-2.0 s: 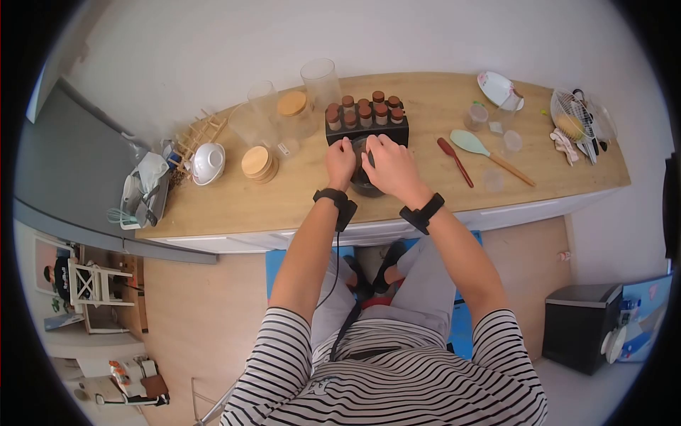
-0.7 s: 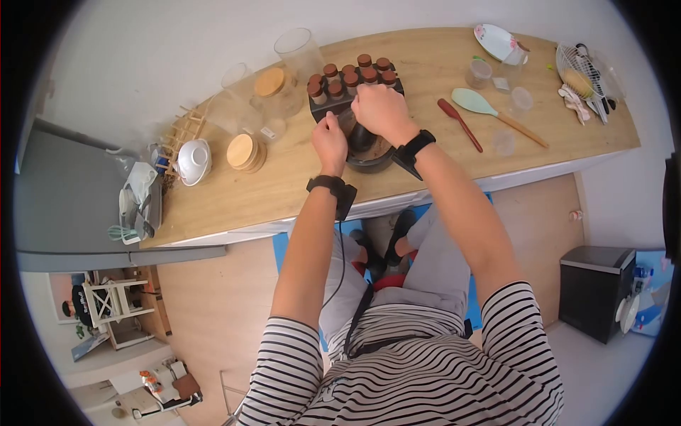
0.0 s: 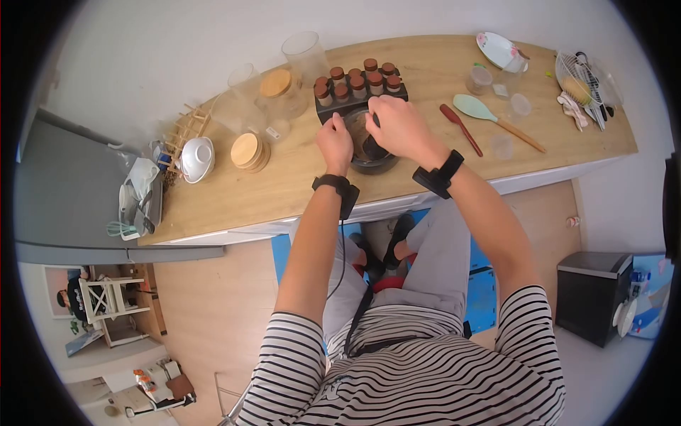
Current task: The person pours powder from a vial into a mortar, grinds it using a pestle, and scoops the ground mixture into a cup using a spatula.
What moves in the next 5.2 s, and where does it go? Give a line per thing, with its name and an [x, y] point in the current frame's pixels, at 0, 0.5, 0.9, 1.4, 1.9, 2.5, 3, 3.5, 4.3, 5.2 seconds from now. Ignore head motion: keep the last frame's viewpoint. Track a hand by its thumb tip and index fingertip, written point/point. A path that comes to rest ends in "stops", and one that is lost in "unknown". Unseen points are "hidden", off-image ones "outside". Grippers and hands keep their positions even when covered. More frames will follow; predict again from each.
black pestle: [375, 136] [375, 131] [376, 127] [369, 135] [375, 126] [369, 135] [383, 130] [361, 141] [368, 133] [378, 133]
right hand: [369, 116]/[377, 114] [353, 128]/[359, 123] [371, 108]/[376, 104] [360, 112]/[366, 109] [373, 106]/[379, 104] [363, 115]/[369, 112] [377, 110]/[382, 105] [357, 121]/[359, 116] [362, 113]/[367, 108] [375, 123]/[383, 119]

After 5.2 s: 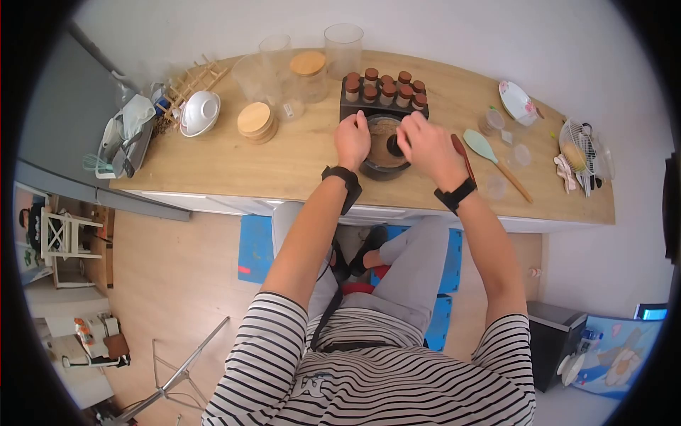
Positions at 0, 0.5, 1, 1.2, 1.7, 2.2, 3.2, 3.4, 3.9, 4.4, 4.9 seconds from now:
black pestle: [399, 143] [385, 146] [400, 128] [387, 144] [391, 138] [389, 150] [388, 145] [405, 141] [397, 143] [386, 142] [380, 139]
right hand: [399, 132]/[408, 131] [388, 128]/[396, 126] [400, 110]/[408, 110] [390, 129]/[399, 127] [393, 114]/[402, 116] [391, 143]/[402, 143] [393, 130]/[402, 132] [409, 125]/[417, 130] [399, 125]/[409, 127] [388, 123]/[396, 121] [378, 115]/[386, 114]

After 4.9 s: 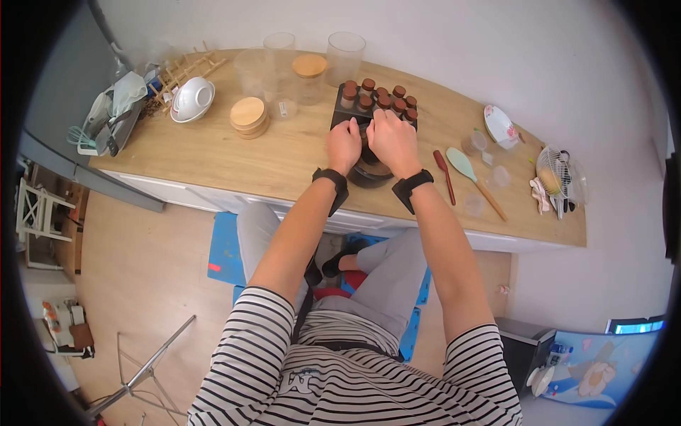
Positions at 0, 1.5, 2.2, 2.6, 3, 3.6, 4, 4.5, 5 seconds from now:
right hand: [372, 124]/[380, 124] [383, 133]/[391, 133] [375, 133]/[390, 129] [375, 123]/[392, 123] [383, 128]/[398, 127] [379, 124]/[396, 125] [371, 126]/[389, 127] [359, 137]/[377, 132] [377, 127]/[392, 127]

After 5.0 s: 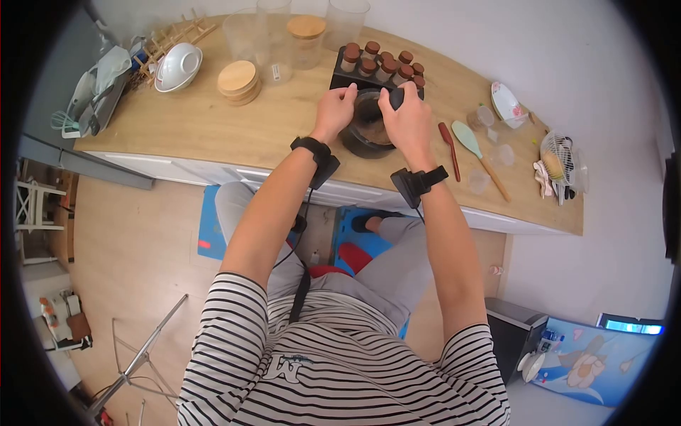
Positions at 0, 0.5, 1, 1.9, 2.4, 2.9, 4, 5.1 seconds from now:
black pestle: [382, 105] [376, 107] [388, 100] [380, 117] [384, 112] [380, 121] [385, 112] [388, 111]
right hand: [381, 92]/[398, 93] [376, 95]/[394, 98] [391, 87]/[406, 91] [379, 104]/[396, 102] [383, 101]/[401, 100] [381, 109]/[398, 105] [386, 99]/[402, 96] [387, 97]/[404, 94]

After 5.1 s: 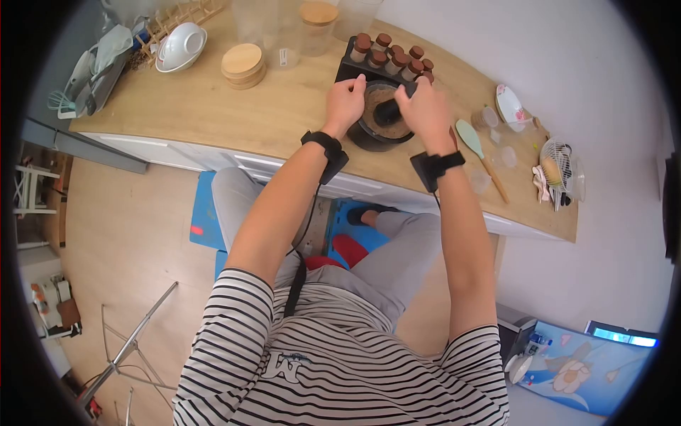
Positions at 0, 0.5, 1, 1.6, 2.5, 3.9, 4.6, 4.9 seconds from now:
black pestle: [397, 104] [409, 112] [386, 114] [407, 112] [386, 108] [380, 110] [391, 103] [378, 111]
right hand: [397, 90]/[414, 89] [406, 102]/[423, 100] [385, 104]/[402, 99] [405, 97]/[422, 96] [382, 100]/[401, 94] [376, 102]/[397, 96] [393, 88]/[411, 85] [375, 103]/[394, 96]

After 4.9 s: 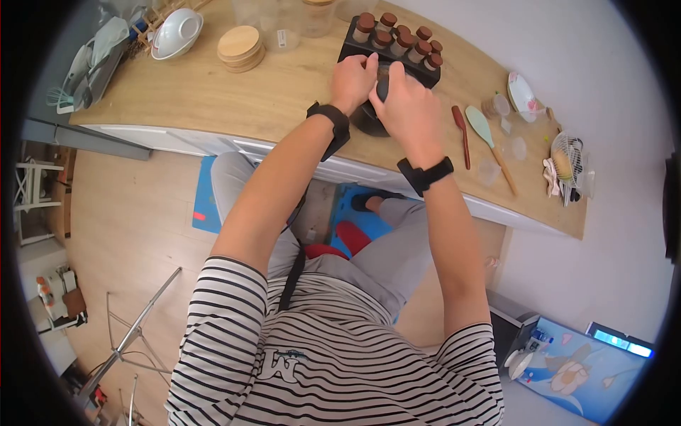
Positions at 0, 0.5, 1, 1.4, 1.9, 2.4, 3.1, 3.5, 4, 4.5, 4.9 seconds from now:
black pestle: [381, 93] [386, 94] [393, 94] [402, 93] [401, 92] [403, 93] [380, 98] [400, 99] [399, 89] [394, 93] [396, 77]
right hand: [377, 85]/[398, 77] [383, 84]/[403, 78] [389, 85]/[410, 80] [403, 81]/[423, 82] [403, 78]/[424, 79] [407, 81]/[427, 82] [378, 90]/[399, 80] [401, 90]/[419, 87] [403, 78]/[421, 81] [392, 86]/[414, 83] [392, 68]/[413, 63]

